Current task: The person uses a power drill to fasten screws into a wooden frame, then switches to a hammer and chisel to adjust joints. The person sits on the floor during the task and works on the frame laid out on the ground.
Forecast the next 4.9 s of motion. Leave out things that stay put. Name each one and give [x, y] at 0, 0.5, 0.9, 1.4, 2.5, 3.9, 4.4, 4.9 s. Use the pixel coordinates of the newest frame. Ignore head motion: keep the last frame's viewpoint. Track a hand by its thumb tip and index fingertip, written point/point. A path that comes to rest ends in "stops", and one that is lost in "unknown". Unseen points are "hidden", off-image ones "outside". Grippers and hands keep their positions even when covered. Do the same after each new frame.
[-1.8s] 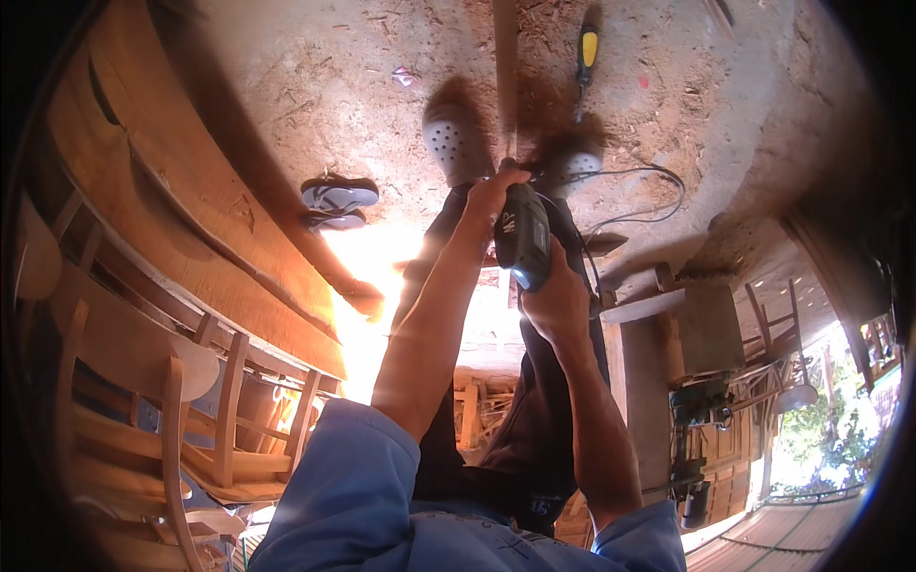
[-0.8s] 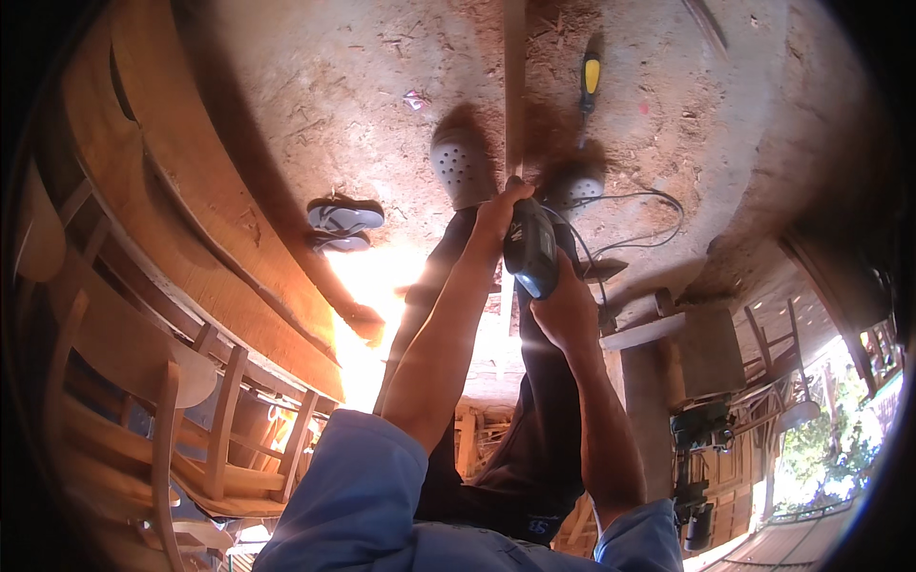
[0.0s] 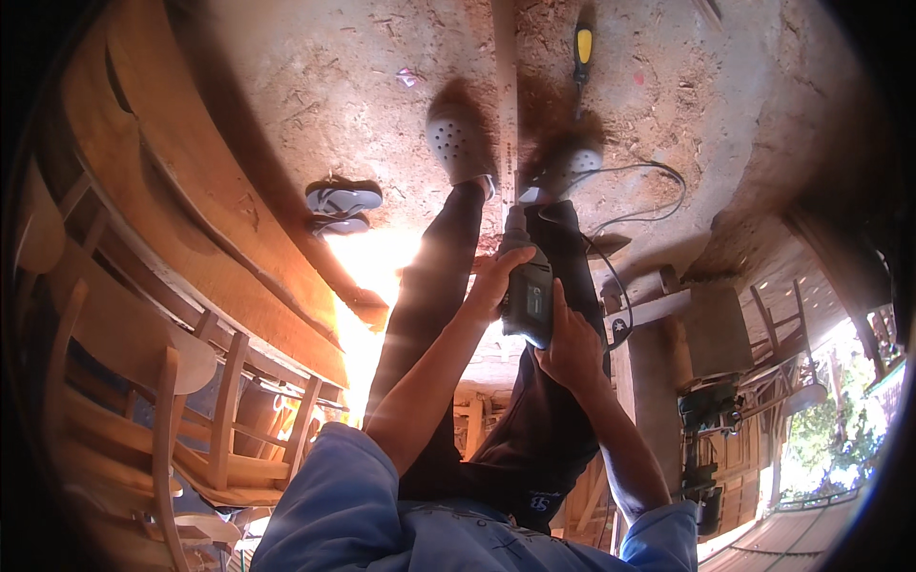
dark blue corded power drill: [527, 290] [523, 282] [523, 275] [525, 270] [527, 289] [523, 274] [523, 248] [525, 269]
left hand: [528, 249]/[533, 256] [522, 243]/[529, 251] [521, 241]/[526, 247] [522, 236]/[523, 236] [521, 252]/[526, 256] [516, 231]/[523, 238] [513, 197]/[522, 210] [516, 226]/[523, 236]
right hand: [542, 344]/[562, 278] [545, 331]/[557, 270] [549, 311]/[549, 270] [546, 307]/[546, 265] [555, 325]/[554, 283] [547, 319]/[548, 262] [547, 291]/[547, 233] [551, 311]/[549, 258]

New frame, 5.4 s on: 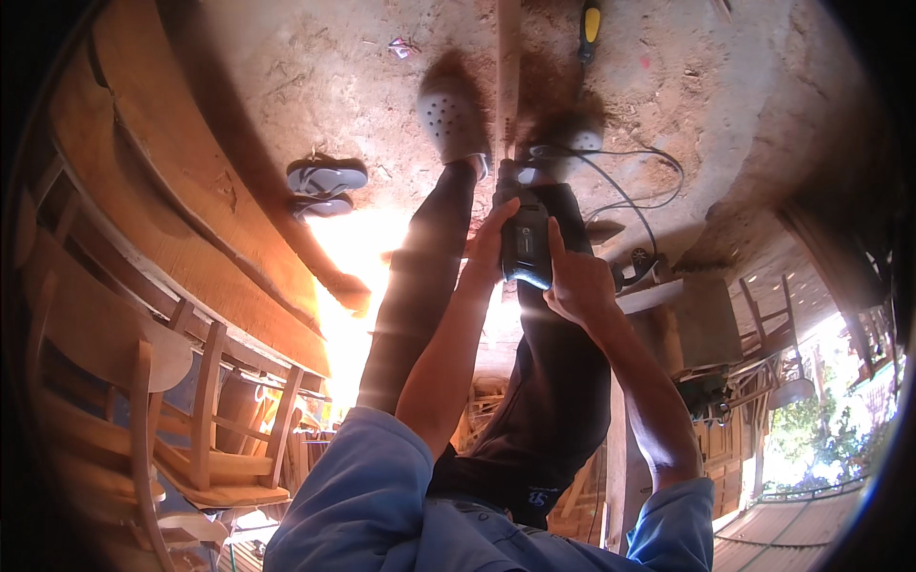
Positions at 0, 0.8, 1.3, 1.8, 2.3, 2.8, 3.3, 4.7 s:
dark blue corded power drill: [525, 236] [523, 219] [521, 230] [516, 244] [522, 205] [524, 233] [524, 228] [522, 222]
left hand: [510, 201]/[530, 206] [509, 187]/[530, 190] [514, 200]/[523, 195] [517, 220]/[516, 210] [519, 161]/[524, 164] [526, 187]/[517, 180] [519, 182]/[516, 171] [514, 192]/[527, 197]
right hand: [554, 288]/[556, 216] [551, 270]/[557, 206] [536, 282]/[555, 218] [535, 302]/[551, 240] [524, 259]/[532, 207] [514, 299]/[527, 244] [506, 297]/[512, 256] [550, 272]/[554, 209]

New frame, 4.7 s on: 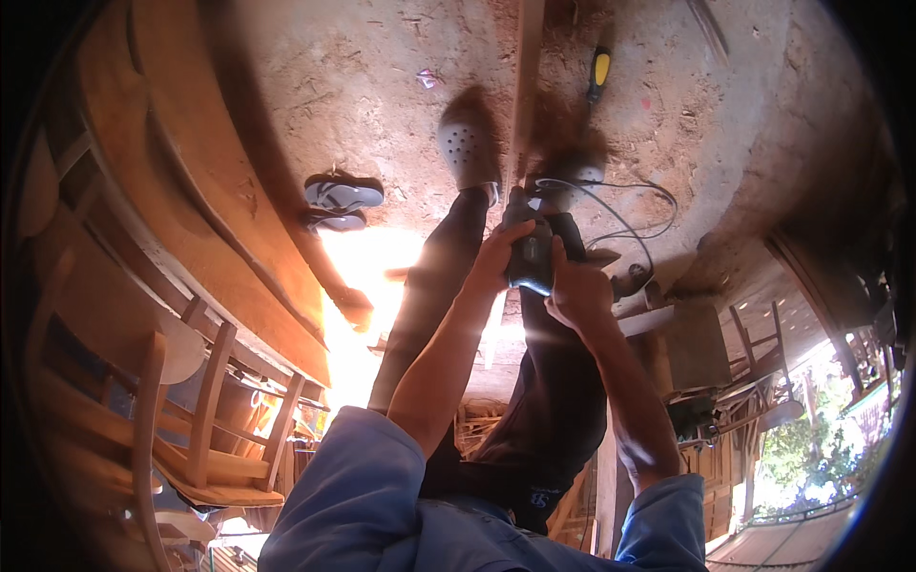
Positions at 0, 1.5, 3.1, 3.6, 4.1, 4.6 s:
dark blue corded power drill: [530, 247] [531, 273] [531, 257] [543, 232] [544, 242] [564, 173]
left hand: [524, 220]/[536, 225] [525, 247]/[527, 240] [515, 218]/[525, 227] [525, 199]/[544, 203] [534, 205]/[540, 198] [556, 140]/[552, 124]
right hand: [552, 293]/[559, 237] [550, 321]/[562, 265] [559, 300]/[558, 243] [584, 263]/[575, 214] [549, 299]/[559, 241] [561, 206]/[568, 162]

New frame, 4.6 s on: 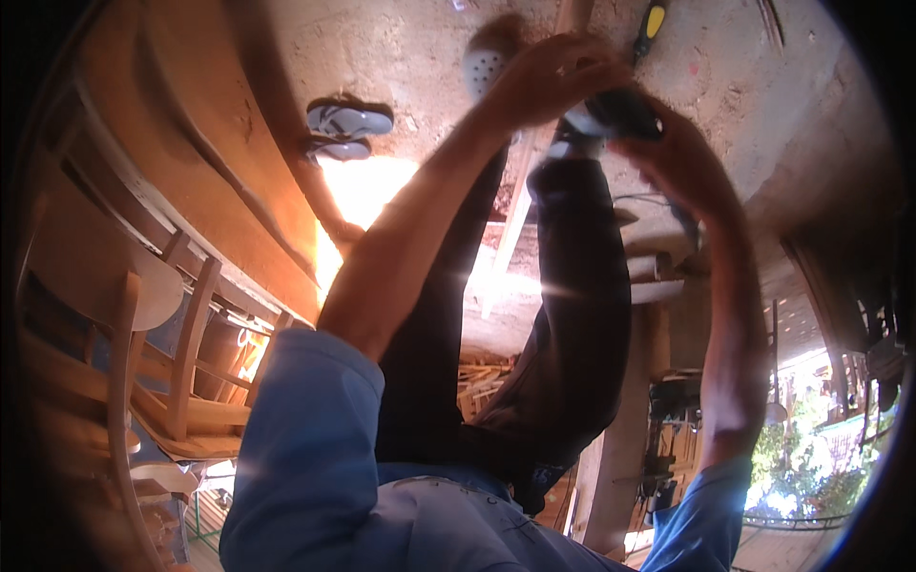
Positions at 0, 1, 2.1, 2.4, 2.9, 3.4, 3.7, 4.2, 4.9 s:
dark blue corded power drill: [615, 113] [594, 205] [638, 27] [643, 41] [630, 37] [629, 41] [614, 40] [614, 41] [604, 51]
left hand: [613, 74]/[605, 59] [604, 168]/[612, 162] outside outside/[636, 9] outside/[614, 6] outside/[615, 12] outside/[602, 3] outside/[599, 6] outside/[600, 17]
right hand: [610, 147]/[620, 103] [575, 232]/[613, 173] [653, 45]/[656, 58] [659, 68]/[660, 75] [651, 64]/[657, 75] [647, 66]/[655, 78] [632, 63]/[643, 75] [646, 63]/[666, 65] [619, 72]/[635, 80]

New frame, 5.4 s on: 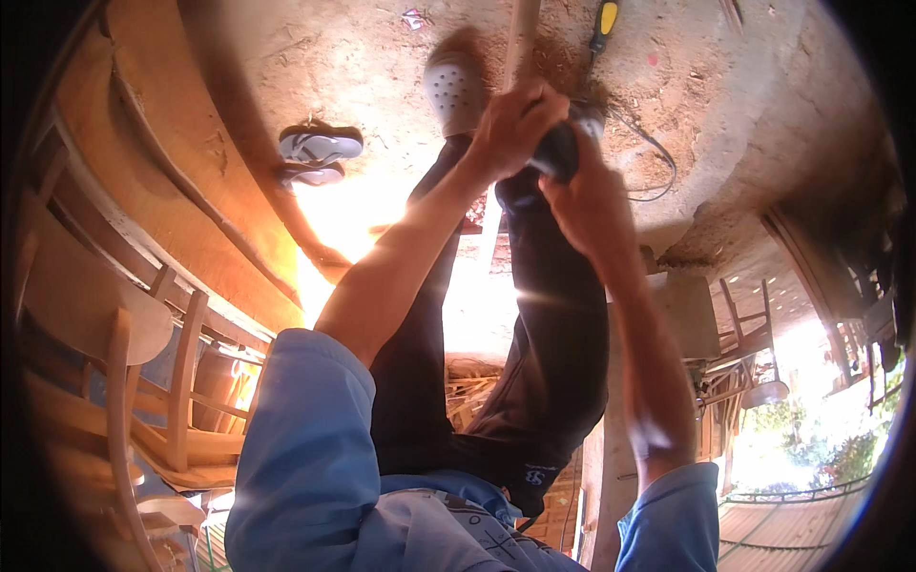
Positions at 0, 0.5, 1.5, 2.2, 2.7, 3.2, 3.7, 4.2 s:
dark blue corded power drill: [555, 149] [528, 186] [542, 167] [520, 202] [532, 207] [531, 225] [529, 219] [555, 178]
left hand: [551, 109]/[552, 115] [522, 137]/[531, 149] [538, 143]/[533, 127] [520, 174]/[530, 173] [535, 183]/[525, 156] [539, 201]/[525, 169] [535, 197]/[522, 164] [542, 122]/[516, 119]
right hand: [549, 177]/[576, 128] [533, 239]/[562, 184] [578, 205]/[560, 141] [551, 228]/[528, 190] [548, 263]/[555, 195] [553, 285]/[561, 218] [553, 282]/[558, 212] [581, 235]/[585, 153]

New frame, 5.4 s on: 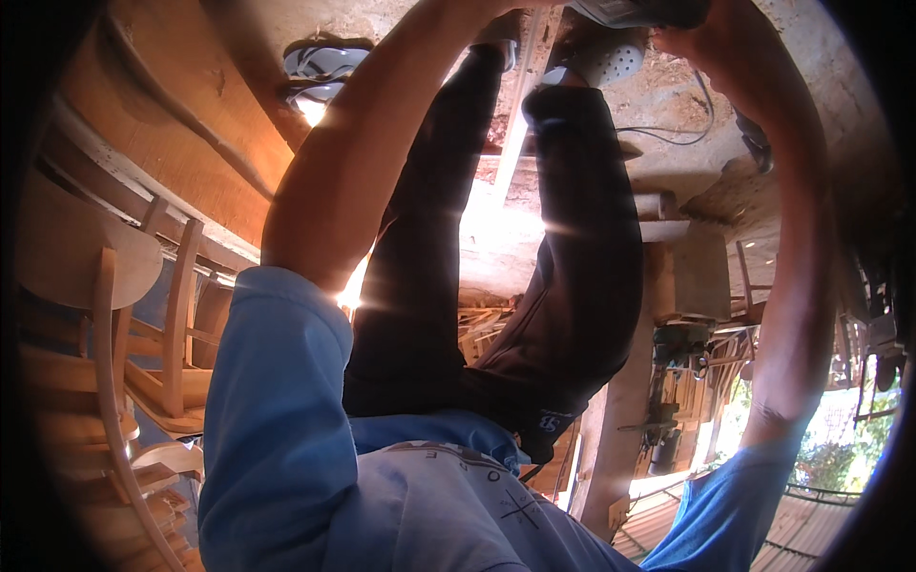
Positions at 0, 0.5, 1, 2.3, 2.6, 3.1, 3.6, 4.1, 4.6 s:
dark blue corded power drill: [641, 11] [645, 30] [635, 30] [595, 42] [590, 59] [586, 71] [565, 83] [564, 96] [564, 94]
left hand: outside [674, 3]/outside outside outside/[589, 21] [569, 4]/[581, 19] [570, 20]/[580, 33] [556, 36]/[569, 46] [580, 59]/[577, 59] [574, 48]/[570, 55]
right hand: [681, 43]/[700, 34] [679, 64]/[665, 11] [669, 51]/[653, 17] [612, 86]/[631, 37] [601, 102]/[626, 48] [588, 128]/[636, 69] [561, 137]/[602, 92] [564, 157]/[605, 110] [575, 161]/[610, 95]

